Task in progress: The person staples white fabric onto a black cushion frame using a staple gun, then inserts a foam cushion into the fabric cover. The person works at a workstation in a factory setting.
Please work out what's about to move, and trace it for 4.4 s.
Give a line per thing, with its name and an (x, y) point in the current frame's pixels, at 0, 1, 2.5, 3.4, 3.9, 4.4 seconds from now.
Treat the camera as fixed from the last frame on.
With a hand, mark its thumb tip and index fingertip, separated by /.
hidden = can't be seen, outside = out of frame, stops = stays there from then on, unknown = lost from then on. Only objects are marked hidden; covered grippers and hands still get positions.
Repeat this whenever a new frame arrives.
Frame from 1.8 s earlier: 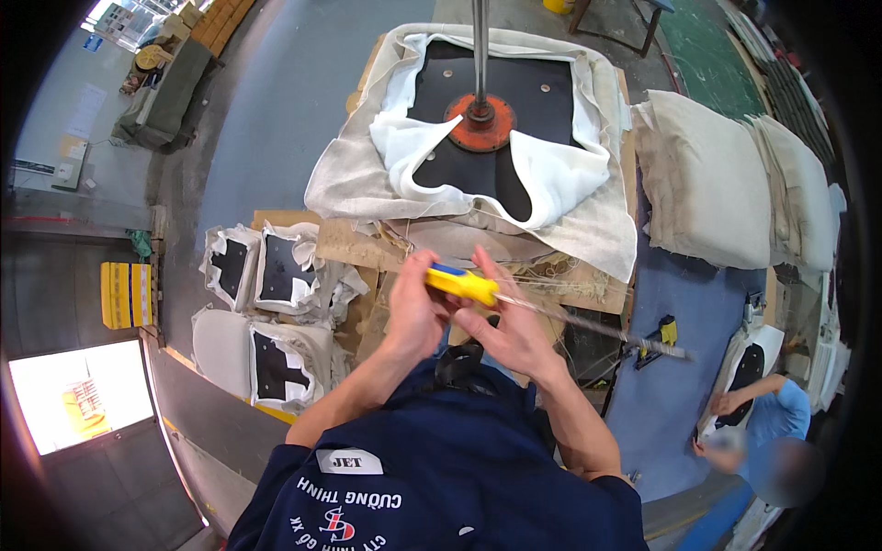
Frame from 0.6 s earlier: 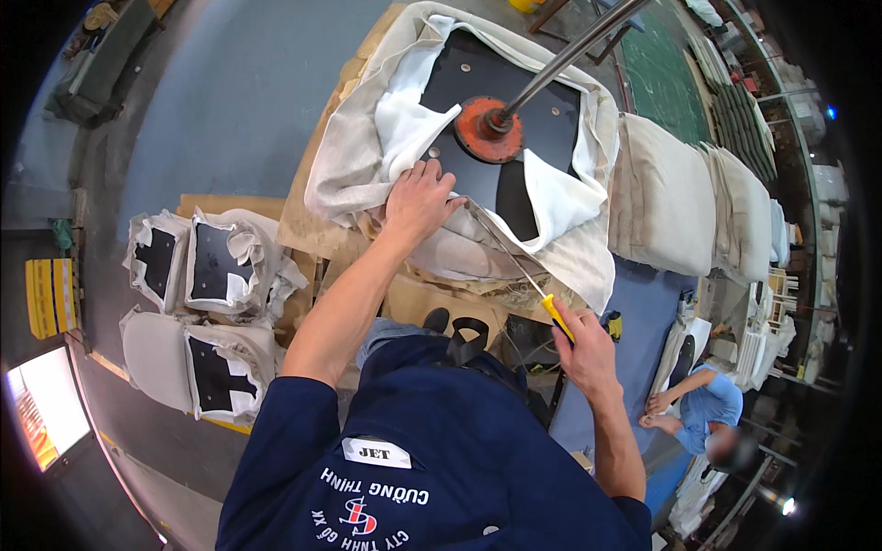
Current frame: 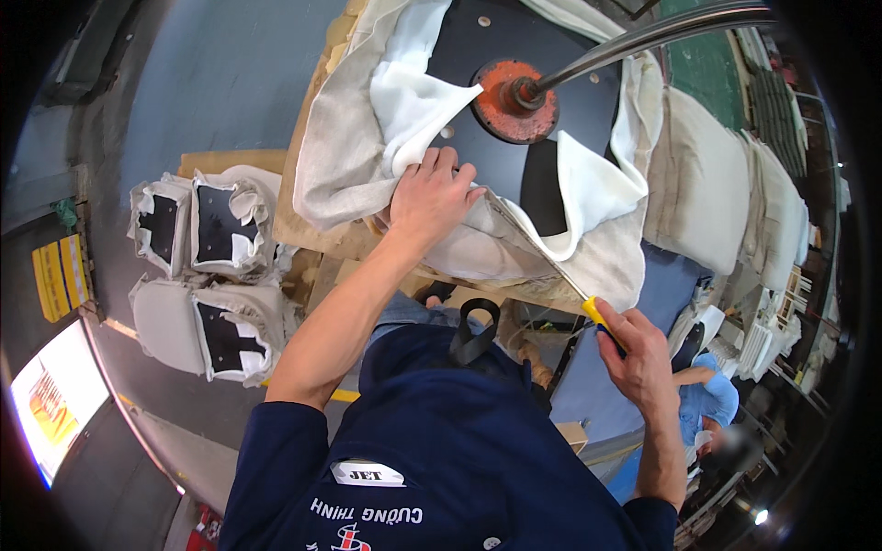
yellow-handled long screwdriver: (584, 300) (580, 305) (528, 309) (523, 311) (556, 364) (550, 358)
black-backed seat cushion with white fabric cover: (489, 135) (489, 135) (489, 135) (489, 135) (489, 135) (507, 123)
left hand: (477, 193)/(462, 180) (474, 192)/(460, 182) (483, 189)/(468, 185) (479, 190)/(465, 182) (495, 227)/(498, 198) (488, 229)/(482, 208)
right hand: (601, 339)/(598, 302) (588, 334)/(592, 304) (544, 321)/(520, 312) (537, 328)/(525, 313) (543, 362)/(539, 360) (531, 353)/(530, 352)

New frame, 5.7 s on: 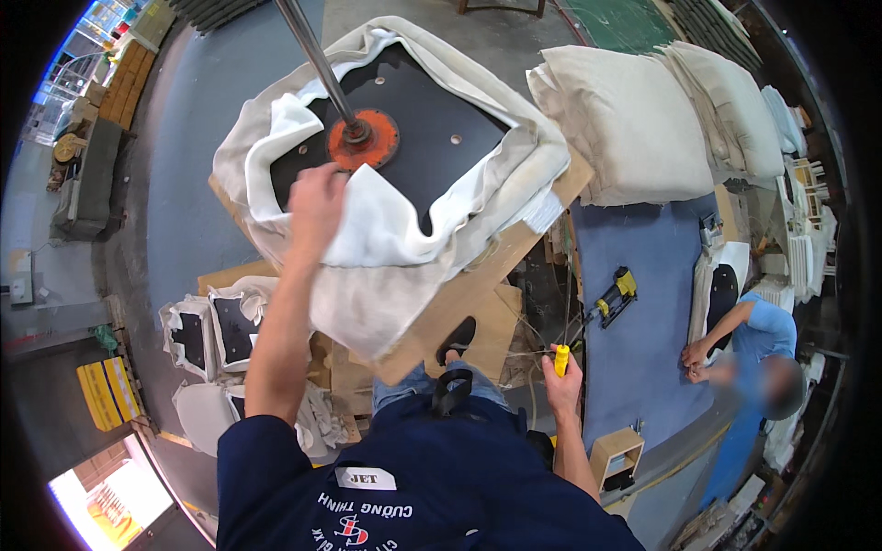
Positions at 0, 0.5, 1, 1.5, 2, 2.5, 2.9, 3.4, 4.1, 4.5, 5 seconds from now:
yellow-handled long screwdriver: (562, 349) (559, 335) (531, 332) (536, 310) (547, 290) (535, 322) (525, 320) (529, 326) (461, 199) (466, 233) (438, 208)
black-backed seat cushion with white fabric cover: (386, 168) (387, 168) (376, 170) (377, 170) (373, 176) (373, 176) (373, 176) (373, 176) (370, 168) (358, 185) (350, 191)
left hand: (343, 182)/(335, 172) (426, 248)/(413, 228) (421, 263)/(402, 248) (433, 229)/(425, 215) (305, 236)/(290, 220) (302, 242)/(292, 228) (299, 235)/(290, 221) (301, 228)/(289, 216) (443, 238)/(434, 235) (425, 286)/(423, 281) (414, 278)/(407, 280)
right hand: (544, 359)/(551, 349) (548, 355)/(560, 339) (533, 357)/(543, 330) (553, 342)/(550, 310) (566, 320)/(559, 287) (546, 344)/(545, 317) (536, 338)/(533, 314) (538, 351)/(544, 322) (458, 231)/(468, 219) (454, 261)/(458, 251) (409, 234)/(411, 222)

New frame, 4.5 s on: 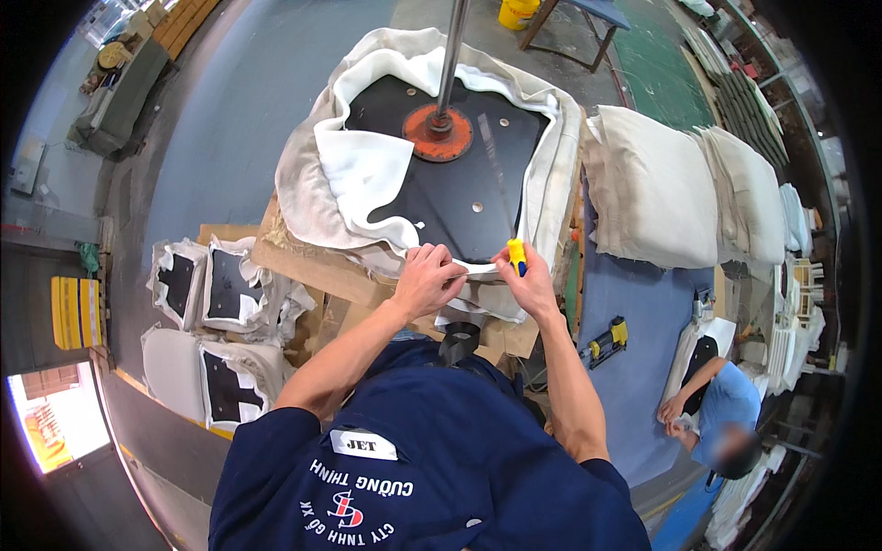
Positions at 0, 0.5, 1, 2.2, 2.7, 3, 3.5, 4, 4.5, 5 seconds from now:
yellow-handled long screwdriver: (514, 241) (514, 207) (548, 333) (550, 312) (547, 311) (545, 311) (543, 309) (536, 327) (525, 334) (562, 336)
left hand: (462, 280)/(462, 274) (454, 270)/(448, 270) (451, 270)/(443, 272) (436, 264)/(429, 269) (437, 264)/(429, 268) (437, 264)/(429, 268) (436, 264)/(428, 268) (439, 267)/(440, 262) (450, 278)/(456, 255) (431, 278)/(436, 256)
right hand: (498, 263)/(502, 256) (481, 222)/(485, 212) (553, 351)/(550, 325) (560, 327)/(550, 306) (559, 326)/(549, 304) (556, 325)/(547, 305) (552, 322)/(542, 302) (544, 328)/(535, 318) (532, 331)/(517, 343) (568, 338)/(548, 337)

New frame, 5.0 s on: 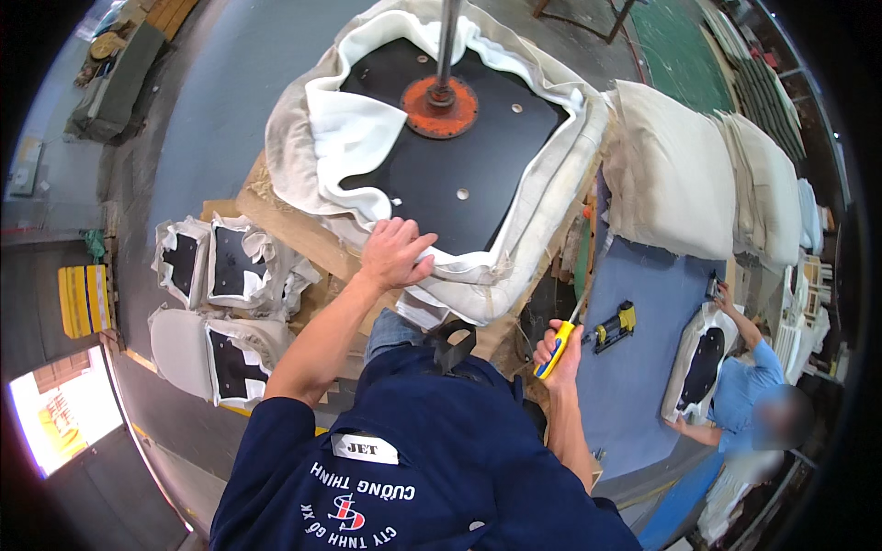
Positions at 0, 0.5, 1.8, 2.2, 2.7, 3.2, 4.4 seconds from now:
yellow-handled long screwdriver: (568, 324) (535, 348) (530, 272) (518, 297) (493, 308) (490, 314) (551, 307)
black-backed seat cushion with white fabric cover: (438, 152) (433, 155) (416, 142) stops
left hand: (429, 259)/(435, 236) (379, 214)/(374, 196) (423, 211)/(425, 174) (431, 208)/(430, 169) (415, 204)/(422, 169) (419, 207)/(422, 169) (424, 224)/(426, 188)
right hand: (573, 326)/(552, 323) (535, 357)/(525, 349) (552, 302)/(537, 265) (526, 321)/(528, 292) (495, 334)/(503, 305) (489, 338)/(495, 315) (556, 312)/(529, 316)

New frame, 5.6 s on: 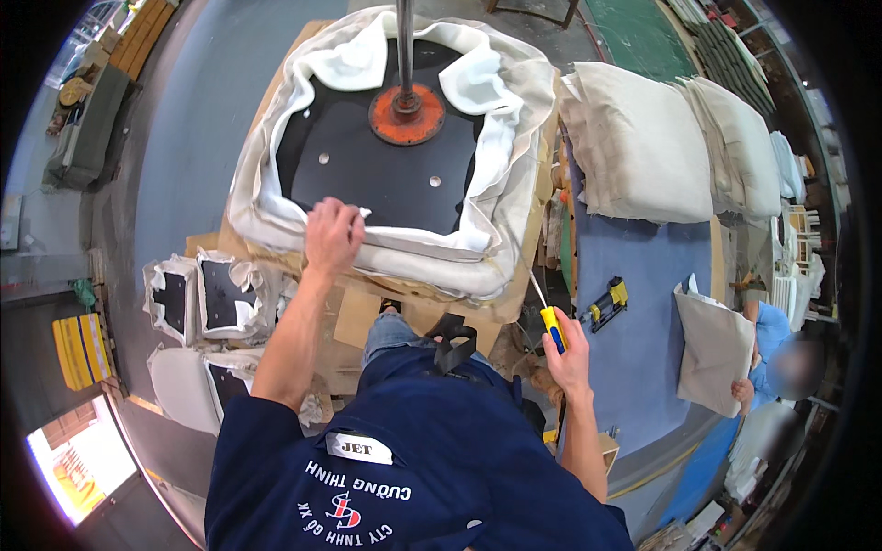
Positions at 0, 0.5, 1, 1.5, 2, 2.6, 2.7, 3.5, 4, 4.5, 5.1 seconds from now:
yellow-handled long screwdriver: (546, 309) (525, 279) (511, 259) (527, 241) (508, 299) (487, 290) (484, 290) (485, 290) (492, 291) (499, 300) (507, 321)
left hand: (356, 219)/(349, 210) (363, 227)/(329, 201) (356, 220)/(340, 195) (298, 196)/(278, 180) (295, 195)/(277, 176) (371, 213)/(366, 183) (371, 212)/(370, 185) (373, 209)/(372, 191) (373, 208)/(373, 193) (372, 213)/(371, 202) (385, 222)/(377, 214)
right hand: (546, 337)/(556, 310) (530, 312)/(525, 278) (508, 291)/(491, 260) (513, 256)/(482, 228) (491, 308)/(488, 283) (479, 312)/(480, 283) (477, 309)/(477, 280) (488, 295)/(473, 298) (494, 299)/(472, 310) (499, 316)/(482, 315) (514, 336)/(500, 330)

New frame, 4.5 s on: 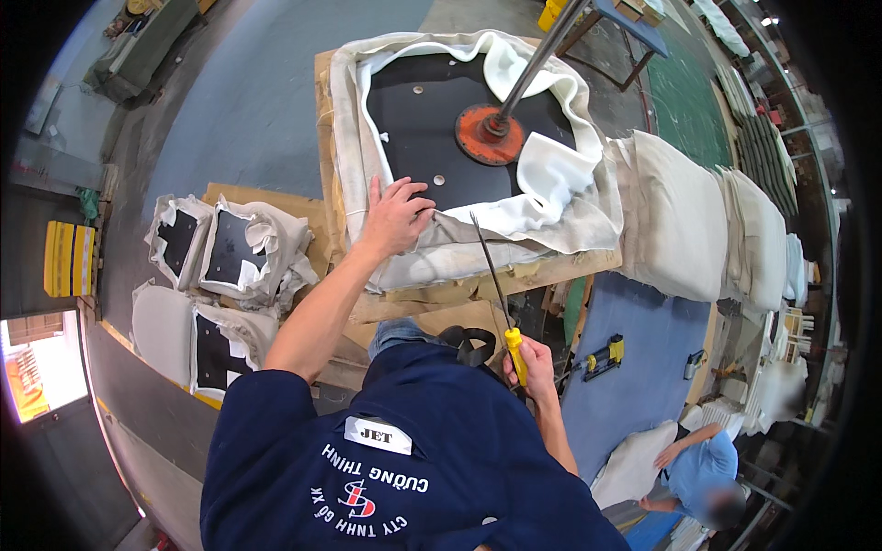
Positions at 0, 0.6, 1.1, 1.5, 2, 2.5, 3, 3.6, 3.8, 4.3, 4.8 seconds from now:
yellow-handled long screwdriver: (511, 329) (513, 350) (546, 358) (533, 305) (548, 268) (558, 283) stops
black-backed seat cushion with white fabric cover: (469, 152) (469, 151) (479, 150) (479, 149) (466, 156) (461, 149) (460, 153) (472, 151) (488, 152) (509, 160) (512, 170)
left hand: (428, 216)/(430, 206) (438, 228)/(433, 218) (427, 232)/(425, 226) (429, 233)/(426, 227) (312, 239)/(306, 230) (369, 179)/(356, 152) (383, 180)/(379, 151) (410, 223)/(416, 215) (420, 239)/(420, 236) (440, 257)/(432, 238) (437, 262)/(443, 246)
right hand: (522, 342)/(503, 338) (528, 364)/(514, 356) (560, 372)/(555, 364) (531, 333)/(545, 313) (542, 273)/(553, 251) (493, 221)/(487, 213) (499, 243)/(499, 242) (516, 321)/(515, 308) (536, 378)/(533, 373) (585, 363)/(596, 362) (585, 355)/(599, 362)

